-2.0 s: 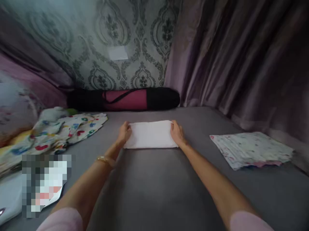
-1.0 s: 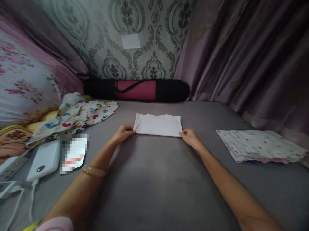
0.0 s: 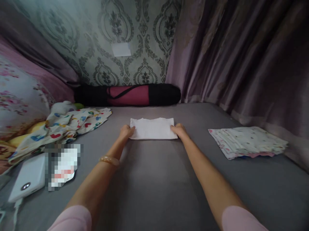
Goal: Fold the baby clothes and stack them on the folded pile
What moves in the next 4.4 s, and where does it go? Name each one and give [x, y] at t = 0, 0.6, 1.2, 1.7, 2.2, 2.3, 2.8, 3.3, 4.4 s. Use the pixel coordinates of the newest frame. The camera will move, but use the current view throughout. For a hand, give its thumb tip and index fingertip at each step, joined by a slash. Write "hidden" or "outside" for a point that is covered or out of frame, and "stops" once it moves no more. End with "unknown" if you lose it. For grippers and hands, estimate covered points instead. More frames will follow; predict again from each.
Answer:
white baby garment: [153, 129] [153, 129] [158, 147] [155, 148] [156, 147] [156, 147] [156, 147] [152, 147] [158, 147]
left hand: [134, 128]/[133, 131] [135, 125]/[137, 124] [136, 144]/[135, 143] [154, 144]/[154, 136] [151, 143]/[146, 134] [149, 144]/[145, 135] [141, 143]/[137, 135] [134, 139]/[135, 134] [127, 137]/[130, 132]
right hand: [171, 126]/[173, 129] [173, 124]/[172, 119] [185, 144]/[181, 140] [157, 144]/[155, 135] [163, 142]/[163, 132] [163, 143]/[165, 134] [172, 140]/[174, 133] [152, 147]/[150, 137] [128, 142]/[130, 134]

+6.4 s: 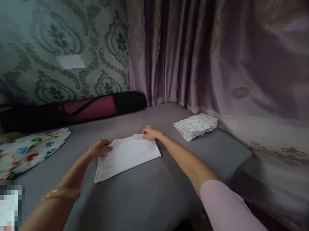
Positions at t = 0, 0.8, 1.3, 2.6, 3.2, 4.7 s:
left hand: [112, 148]/[110, 148] [99, 172]/[109, 169] [107, 162]/[114, 155] [118, 151]/[115, 146] [109, 157]/[107, 150] [92, 159]/[96, 152]
right hand: [144, 137]/[143, 135] [155, 152]/[147, 155] [143, 151]/[135, 150] [130, 147]/[129, 140] [141, 141]/[140, 135] [96, 162]/[98, 150]

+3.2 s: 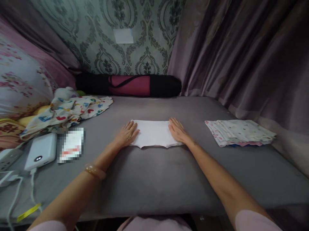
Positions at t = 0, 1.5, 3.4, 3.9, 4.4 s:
white baby garment: [154, 133] [159, 134] [159, 129] [225, 121] [239, 126]
left hand: [139, 131]/[137, 124] [127, 127]/[130, 123] [155, 115]/[151, 114] [220, 111]/[221, 109] [231, 125]/[232, 120]
right hand: [168, 127]/[168, 121] [129, 131]/[132, 122] [190, 128]/[188, 128] [268, 123]/[261, 116] [278, 119]/[269, 118]

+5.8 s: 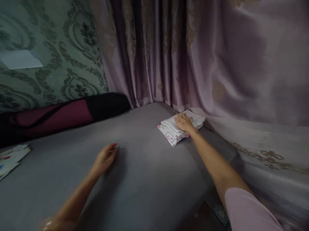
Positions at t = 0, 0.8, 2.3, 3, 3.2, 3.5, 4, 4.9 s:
baby shirt with colorful letters: [10, 160] [10, 160] outside outside [25, 195] [33, 214] [71, 223] [102, 188]
left hand: [116, 150]/[117, 145] [79, 169]/[82, 161] outside unknown

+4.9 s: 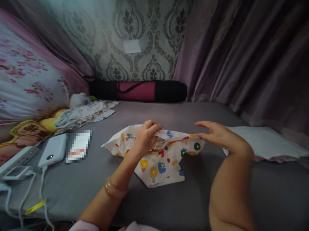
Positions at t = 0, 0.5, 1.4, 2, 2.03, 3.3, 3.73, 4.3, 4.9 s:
baby shirt with colorful letters: [159, 154] [156, 155] [156, 158] [154, 156] [154, 156] [158, 87] [151, 103] [157, 98] [158, 99]
left hand: [152, 135]/[163, 130] [151, 130]/[151, 124] [142, 145]/[143, 143] [135, 135]/[134, 135] [135, 134]/[134, 134] [128, 56]/[129, 62] [131, 48]/[131, 51] [133, 44]/[131, 44] [135, 45]/[135, 47]
right hand: [197, 134]/[193, 126] [171, 132]/[169, 133] [179, 137]/[175, 138] [179, 136]/[176, 138] [179, 136]/[176, 137] [187, 63]/[188, 66] [183, 61]/[184, 66] [193, 49]/[193, 52] [200, 43]/[198, 47]

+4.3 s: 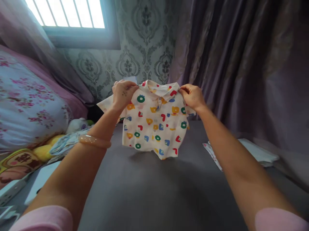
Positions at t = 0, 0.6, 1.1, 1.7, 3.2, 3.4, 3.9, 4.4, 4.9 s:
baby shirt with colorful letters: [154, 121] [156, 121] [153, 111] [152, 168] [154, 170] [154, 166] [154, 166] [151, 167] [152, 161]
left hand: [138, 87]/[137, 87] [139, 87]/[139, 88] [121, 81]/[122, 78] [129, 109]/[129, 111] [145, 132]/[143, 135] [144, 132]/[144, 133] [143, 134]/[141, 134] [120, 162]/[118, 159] [123, 192]/[118, 175]
right hand: [176, 90]/[176, 91] [180, 87]/[179, 88] [195, 87]/[193, 82] [175, 113]/[173, 113] [161, 133]/[162, 134] [161, 131]/[161, 132] [163, 131]/[165, 134] [183, 139]/[182, 138] [192, 180]/[183, 167]

